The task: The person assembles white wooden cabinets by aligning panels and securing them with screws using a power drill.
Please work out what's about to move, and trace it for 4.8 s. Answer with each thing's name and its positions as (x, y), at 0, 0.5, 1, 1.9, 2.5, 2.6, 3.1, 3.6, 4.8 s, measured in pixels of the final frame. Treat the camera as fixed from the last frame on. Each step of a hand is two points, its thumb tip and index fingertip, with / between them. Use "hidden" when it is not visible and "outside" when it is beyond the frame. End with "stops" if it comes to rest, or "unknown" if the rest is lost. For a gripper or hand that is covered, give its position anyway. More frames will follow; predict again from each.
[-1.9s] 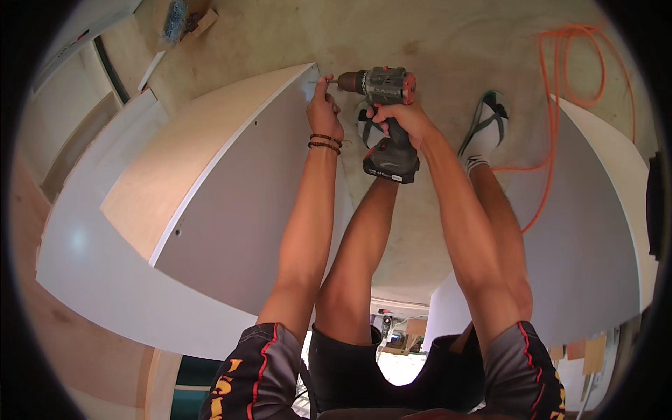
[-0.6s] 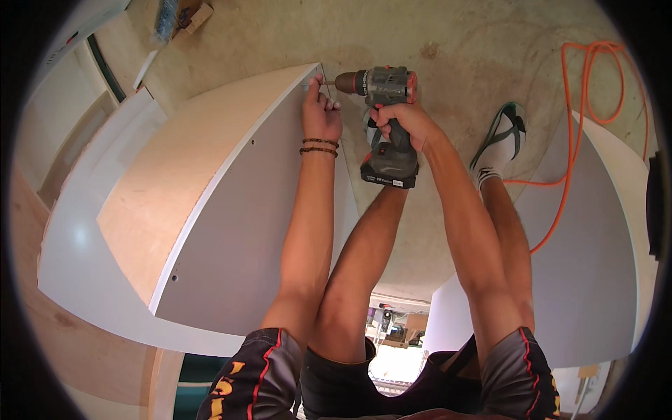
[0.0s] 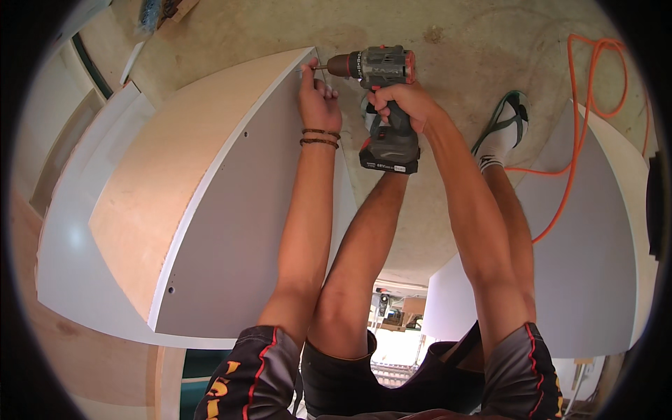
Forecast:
grey and red cordless drill: (386, 86) (378, 86) (373, 86) (367, 85) (587, 148) (591, 148) (519, 96) hidden hidden
cardboard box of blue screws: (160, 10) (160, 10) (160, 10) (160, 10) (160, 10) (160, 10) (168, 13) (146, 25) hidden
left hand: (307, 66)/(318, 63) (341, 60)/(350, 73) (340, 61)/(352, 70) (309, 88)/(333, 93) (194, 40)/(215, 28) (158, 41)/(186, 27) (156, 26)/(175, 17) (145, 27)/(144, 27) unknown
right hand: (378, 103)/(376, 95) (370, 101)/(368, 93) (365, 102)/(363, 95) (360, 106)/(358, 73) (566, 178)/(575, 123) (573, 180)/(579, 132) (487, 139)/(493, 83) unknown

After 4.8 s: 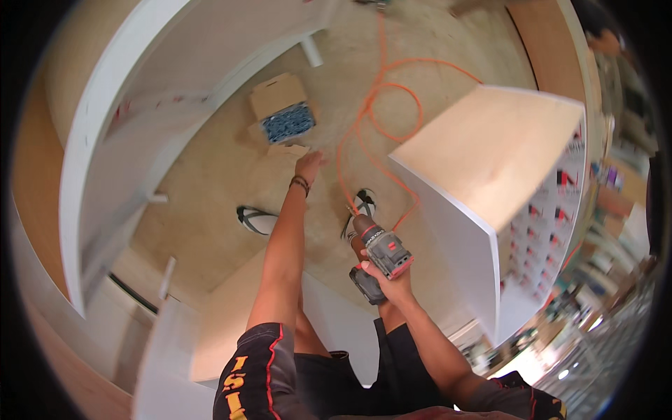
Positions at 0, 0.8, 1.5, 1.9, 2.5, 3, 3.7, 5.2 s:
grey and red cordless drill: (382, 254) (415, 283) (413, 241) (395, 233) (378, 251) (379, 243) (379, 247) (407, 261)
blue screw: hidden hidden (439, 187) (433, 196) (424, 224) (422, 206) (429, 214) (459, 237)
left hand: (319, 151)/(319, 158) (348, 148)/(347, 150) (451, 180)/(448, 183) (444, 193)/(446, 194) (432, 222)/(429, 223) (431, 203)/(428, 207) (427, 214)/(425, 218) (491, 245)/(488, 212)
right hand: (366, 265)/(372, 252) (409, 278)/(421, 266) (405, 236)/(428, 229) (391, 227)/(412, 226) (374, 237)/(397, 248) (371, 236)/(397, 239) (372, 240)/(397, 243) (406, 248)/(423, 259)

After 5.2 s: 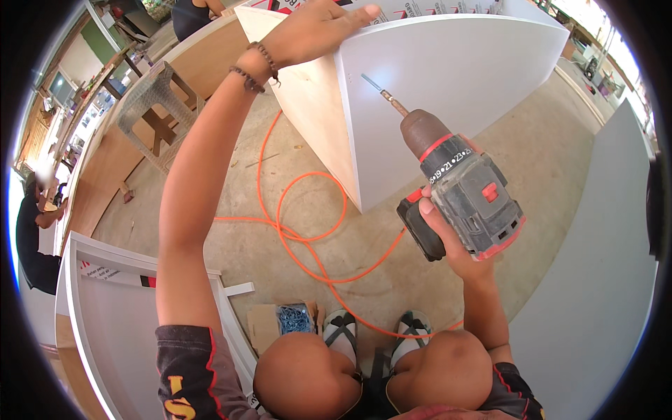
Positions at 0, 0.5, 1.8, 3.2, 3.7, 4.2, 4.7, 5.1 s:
grey and red cordless drill: (462, 194) (455, 185) (457, 189) (462, 170) (452, 159) (447, 198) (418, 234) (419, 236)
blue screw: (371, 82) (358, 84) (358, 90) (350, 84) stops
left hand: (369, 13)/(329, 47) (367, 13)/(325, 52) outside/(333, 40) outside/(330, 33) outside/(336, 27) (281, 165)/(278, 179) (305, 327)/(302, 326) (300, 329)/(297, 327)
right hand: (429, 201)/(454, 152) (423, 196)/(443, 149) (425, 202)/(438, 166) (430, 195)/(430, 180) (427, 180)/(426, 162) (418, 216)/(429, 178) (404, 255)/(409, 229) (401, 253)/(411, 232)

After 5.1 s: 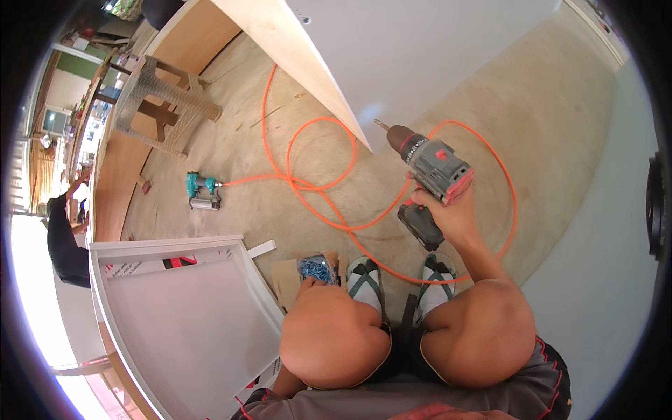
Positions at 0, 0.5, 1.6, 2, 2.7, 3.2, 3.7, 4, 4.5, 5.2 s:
grey and red cordless drill: (433, 174) (410, 181) (427, 175) (426, 164) (431, 165) (431, 158) (430, 151) (429, 148) (407, 136) (420, 189)
blue screw: hidden hidden (363, 101) (361, 91) (356, 86) (348, 85) (351, 82) (355, 82) (343, 80) (343, 80)
left hand: (325, 281)/(322, 279) (295, 209)/(294, 208) (356, 101)/(377, 107) (356, 90)/(376, 91) (356, 87)/(375, 88) (307, 71)/(319, 80) outside outside (291, 124)/(290, 128) (318, 286)/(317, 291)
right hand: (415, 195)/(424, 170) (395, 209)/(420, 170) (400, 192)/(409, 170) (397, 180)/(408, 158) (406, 183)/(410, 175) (409, 179)/(409, 169) (405, 171)/(405, 162) (405, 169)/(405, 159) (393, 154)/(400, 109) (401, 203)/(417, 178)

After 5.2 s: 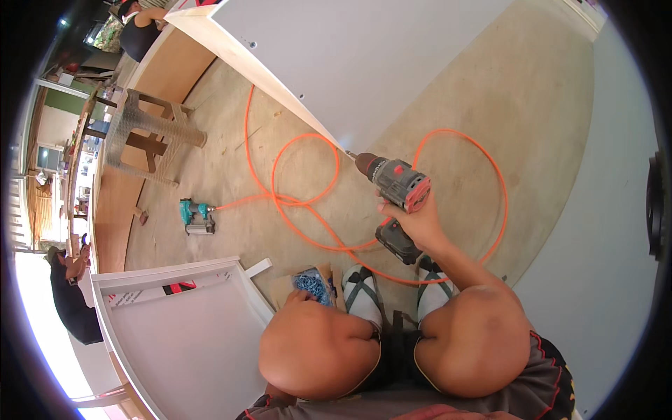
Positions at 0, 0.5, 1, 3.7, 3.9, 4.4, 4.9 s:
grey and red cordless drill: (399, 191) (394, 207) (390, 203) (379, 180) (392, 181) (398, 220) (403, 219)
blue screw: hidden (315, 180) (346, 152) (332, 137) (333, 137) (335, 136) (338, 135)
left hand: (315, 299)/(315, 303) (312, 187)/(314, 181) (346, 150)/(355, 153) (217, 50)/(203, 38) (279, 192)/(279, 202) (314, 287)/(308, 281) (312, 293)/(308, 289)
right hand: (381, 208)/(395, 181) (373, 220)/(377, 202) (373, 212)/(378, 201) (367, 193)/(372, 181) (376, 193)/(381, 179) (389, 222)/(387, 216) (391, 223)/(391, 219)

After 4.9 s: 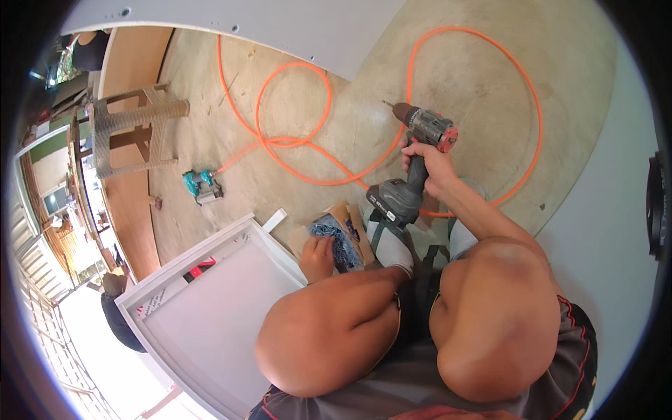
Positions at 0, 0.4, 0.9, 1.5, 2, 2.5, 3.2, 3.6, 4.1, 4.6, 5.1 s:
grey and red cordless drill: (420, 143) (429, 143) (432, 142) (412, 138) (408, 132) (405, 129) (405, 130) (402, 128) (399, 125) (396, 122) (393, 119)
blue screw: hidden hidden hidden (363, 94) (364, 90) (365, 89) (364, 88) (361, 84) (357, 81) stops
left hand: (333, 240)/(327, 236) (330, 241)/(326, 239) (300, 225)/(302, 224) (355, 92)/(361, 93) (362, 87)/(372, 92) (361, 83)/(374, 87) (360, 84)/(371, 87) (386, 92)/(386, 96) (387, 95)/(384, 105) (384, 98)/(383, 108) (309, 147)/(315, 152)
right hand: (407, 149)/(406, 144) (415, 145)/(413, 140) (416, 146)/(413, 141) (399, 144)/(397, 138) (395, 139)/(392, 131) (391, 134)/(388, 128) (392, 140)/(390, 130) (391, 137)/(390, 129) (389, 135)/(386, 127) (386, 132)/(386, 126) (382, 125)/(378, 114)

